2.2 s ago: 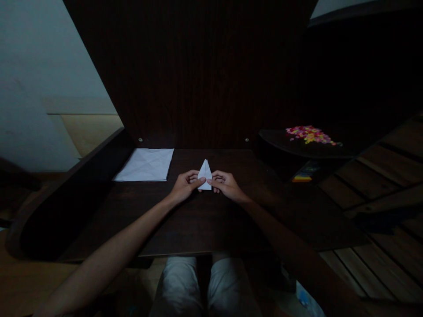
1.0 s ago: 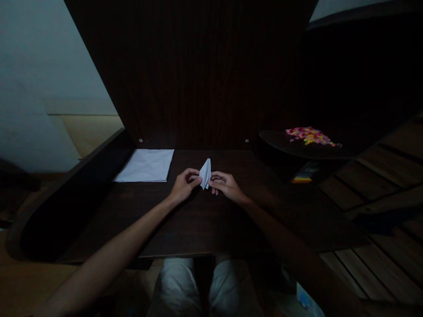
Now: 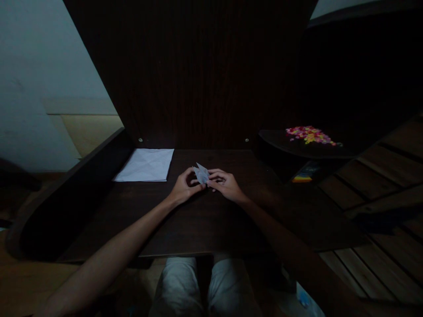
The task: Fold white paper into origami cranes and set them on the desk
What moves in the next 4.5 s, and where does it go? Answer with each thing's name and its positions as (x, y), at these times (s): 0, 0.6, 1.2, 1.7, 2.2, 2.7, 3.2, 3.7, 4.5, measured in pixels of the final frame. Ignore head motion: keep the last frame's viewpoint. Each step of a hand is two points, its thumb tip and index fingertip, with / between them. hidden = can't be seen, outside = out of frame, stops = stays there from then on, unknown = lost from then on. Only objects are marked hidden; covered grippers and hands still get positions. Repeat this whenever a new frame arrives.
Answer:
left hand: (206, 186)/(204, 174) (201, 182)/(204, 174) (199, 183)/(202, 174) (200, 182)/(202, 174) (200, 182)/(203, 175) (201, 183)/(203, 175) (203, 178)/(196, 168) (204, 180)/(198, 174) (203, 178)/(200, 175)

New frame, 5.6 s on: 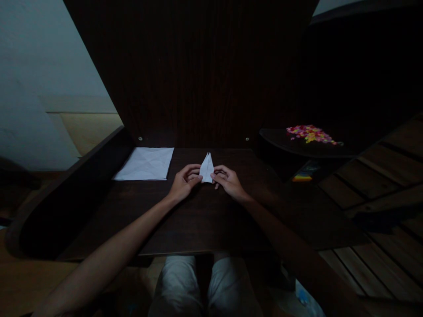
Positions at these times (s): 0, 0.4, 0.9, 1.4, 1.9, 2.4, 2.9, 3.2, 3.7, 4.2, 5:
left hand: (203, 178)/(201, 168) (205, 183)/(205, 166) (209, 186)/(208, 169) (210, 187)/(206, 170) (209, 187)/(203, 169) (206, 179)/(205, 169) (204, 180)/(201, 162) (204, 181)/(204, 163) (204, 178)/(204, 176) (205, 178)/(199, 176) (205, 179)/(205, 178)
right hand: (211, 176)/(212, 172) (212, 174)/(213, 163) (211, 175)/(212, 166) (210, 176)/(215, 170) (211, 177)/(210, 175) (211, 176)/(211, 171) (210, 179)/(212, 166) (211, 177)/(210, 163) (215, 174)/(210, 174) (210, 179)/(216, 167) (209, 180)/(208, 173)

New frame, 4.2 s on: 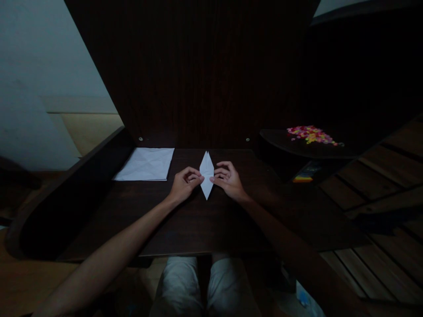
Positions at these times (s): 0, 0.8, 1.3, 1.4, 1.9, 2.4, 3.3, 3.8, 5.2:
white folded paper crane: (207, 175) (207, 172) (208, 181) (208, 181) (208, 176) (207, 175) (206, 177) (204, 180) (208, 190)
left hand: (205, 179)/(200, 177) (205, 180)/(206, 179) (206, 182)/(208, 181) (209, 185)/(209, 176) (205, 180)/(203, 168) (204, 180)/(203, 177) (205, 181)/(196, 175) (207, 185)/(202, 175) (210, 193)/(212, 178)
right hand: (210, 180)/(216, 167) (210, 181)/(209, 174) (210, 180)/(215, 165) (210, 179)/(215, 165) (211, 179)/(212, 161) (212, 179)/(209, 177) (211, 178)/(214, 168) (210, 182)/(214, 173) (218, 179)/(217, 174)

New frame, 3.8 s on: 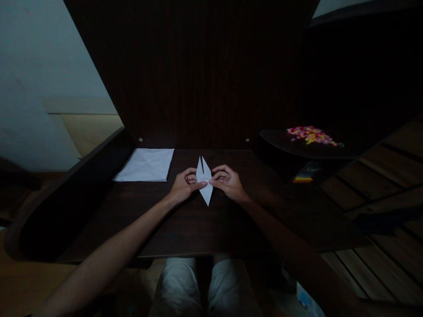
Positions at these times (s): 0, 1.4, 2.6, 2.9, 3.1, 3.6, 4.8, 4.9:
white folded paper crane: (204, 180) (208, 191) (202, 187) stops
left hand: (207, 185)/(202, 175) (210, 194)/(212, 178) (210, 186)/(206, 182) stops
right hand: (210, 183)/(214, 173) (218, 180)/(217, 175) (215, 174)/(215, 176) (214, 174)/(216, 176) (214, 175)/(218, 173) (211, 178)/(210, 178) stops

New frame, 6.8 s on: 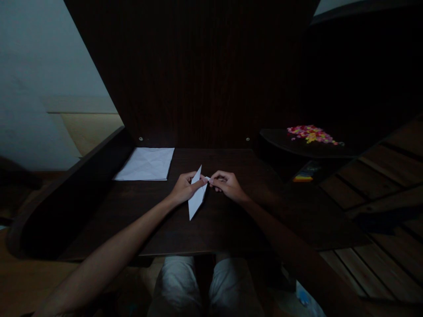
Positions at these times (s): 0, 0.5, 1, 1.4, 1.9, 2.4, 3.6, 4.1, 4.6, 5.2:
white folded paper crane: (198, 191) (197, 193) (197, 192) (200, 187) (206, 181) (205, 179) (205, 176) (206, 174) (206, 177) (208, 178)
left hand: (208, 181)/(206, 183) (208, 182)/(206, 185) (207, 181)/(206, 184) (208, 180)/(208, 177) (208, 181)/(206, 179) (206, 179)/(204, 176) (204, 177)/(203, 173) (205, 176)/(198, 169) (206, 180)/(196, 173) (205, 183)/(205, 182)
right hand: (209, 181)/(211, 183) (209, 183)/(210, 184) (211, 181)/(211, 184) (211, 176)/(213, 181) (218, 170)/(218, 175) (216, 170)/(216, 168) (209, 179)/(207, 174) (214, 177)/(209, 174) (211, 178)/(209, 175) (210, 180)/(208, 176)

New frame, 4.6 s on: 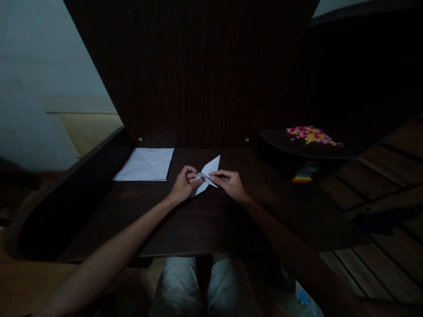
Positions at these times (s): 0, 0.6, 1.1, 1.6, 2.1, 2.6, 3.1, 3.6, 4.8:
left hand: (205, 181)/(195, 174) (205, 184)/(205, 182) stops

